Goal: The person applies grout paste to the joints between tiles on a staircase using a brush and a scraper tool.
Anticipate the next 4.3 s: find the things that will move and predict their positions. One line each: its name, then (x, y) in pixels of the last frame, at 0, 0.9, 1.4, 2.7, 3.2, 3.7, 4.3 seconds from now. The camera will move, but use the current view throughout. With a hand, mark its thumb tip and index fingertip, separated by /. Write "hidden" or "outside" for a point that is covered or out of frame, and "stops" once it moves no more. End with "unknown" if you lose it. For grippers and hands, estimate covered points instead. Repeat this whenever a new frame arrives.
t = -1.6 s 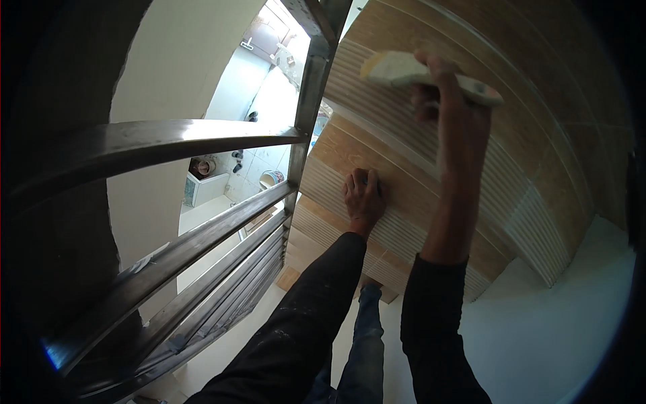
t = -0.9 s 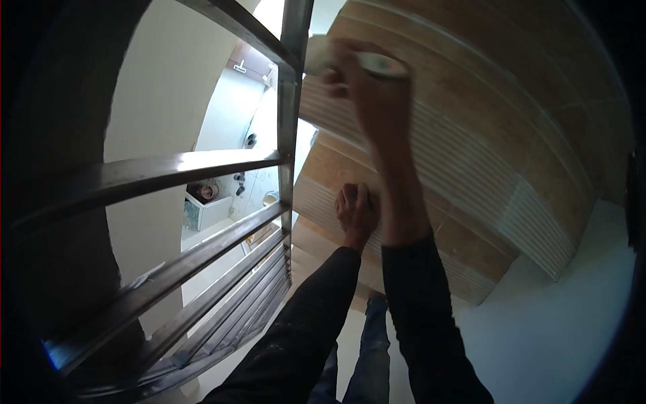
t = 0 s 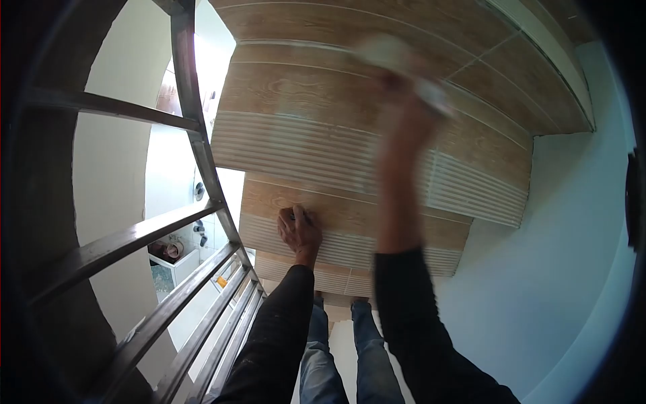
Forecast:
white-handled paintbrush: (399, 65) (288, 69) (479, 109) hidden hidden hidden (465, 112)
right hand: (408, 64)/(400, 64) (333, 60)/(332, 64) (484, 109)/(477, 108) (433, 177)/(438, 162) (315, 201)/(311, 199) (343, 134)/(354, 126) (484, 109)/(474, 106)

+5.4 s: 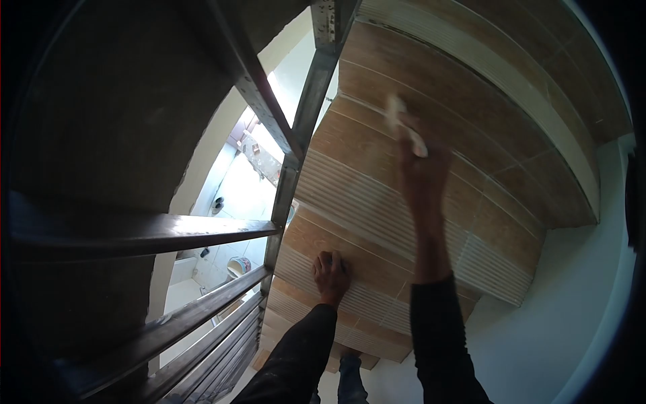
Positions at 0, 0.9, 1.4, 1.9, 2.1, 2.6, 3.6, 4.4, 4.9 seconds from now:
white-handled paintbrush: (403, 121) (464, 22) (436, 4) (436, 9) (472, 9) (568, 113) outside outside outside
small folded piece of sandpaper: (327, 260) (327, 259) (326, 259) (326, 259) (327, 260) (344, 233) (393, 152) stops
left hand: (344, 261)/(337, 254) (344, 261)/(336, 255) (345, 262)/(337, 256) (345, 262)/(337, 256) (346, 263)/(338, 256) (407, 184)/(403, 184) (413, 155)/(402, 144) stops
right hand: (388, 130)/(388, 119) (485, 4)/(471, 10) outside outside/(455, 4) (500, 0)/(482, 9) (589, 120)/(574, 114) outside outside outside

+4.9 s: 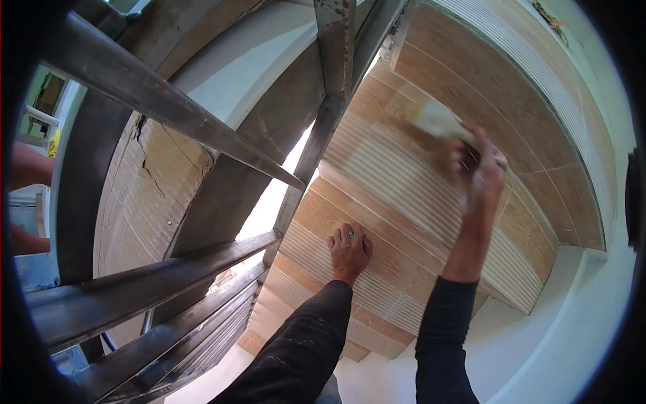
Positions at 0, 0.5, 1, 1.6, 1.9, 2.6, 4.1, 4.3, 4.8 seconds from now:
white-handled paintbrush: (451, 127) (466, 164) (414, 132) (399, 147) (426, 170) (490, 241) (415, 279) stops
small folded piece of sandpaper: (350, 233) (350, 233) (350, 234) (349, 235) (350, 233) (351, 235) (350, 242) (333, 251) (339, 265)
short black cable piece: (364, 243) (364, 242) (364, 242) (365, 240) (359, 237) (359, 234) (362, 224) (355, 229) (355, 229)
left hand: (364, 239)/(360, 231) (364, 239)/(359, 230) (364, 240)/(359, 229) (364, 239)/(358, 230) (365, 238)/(358, 230) (367, 240)/(360, 235) (367, 252)/(365, 233) (358, 253)/(349, 242) (351, 268)/(343, 264)
right hand: (479, 125)/(461, 122) (494, 157)/(477, 156) (426, 118)/(415, 120) (399, 135)/(386, 146) (466, 193)/(446, 184) (490, 284)/(492, 270) (455, 290)/(452, 295) stops

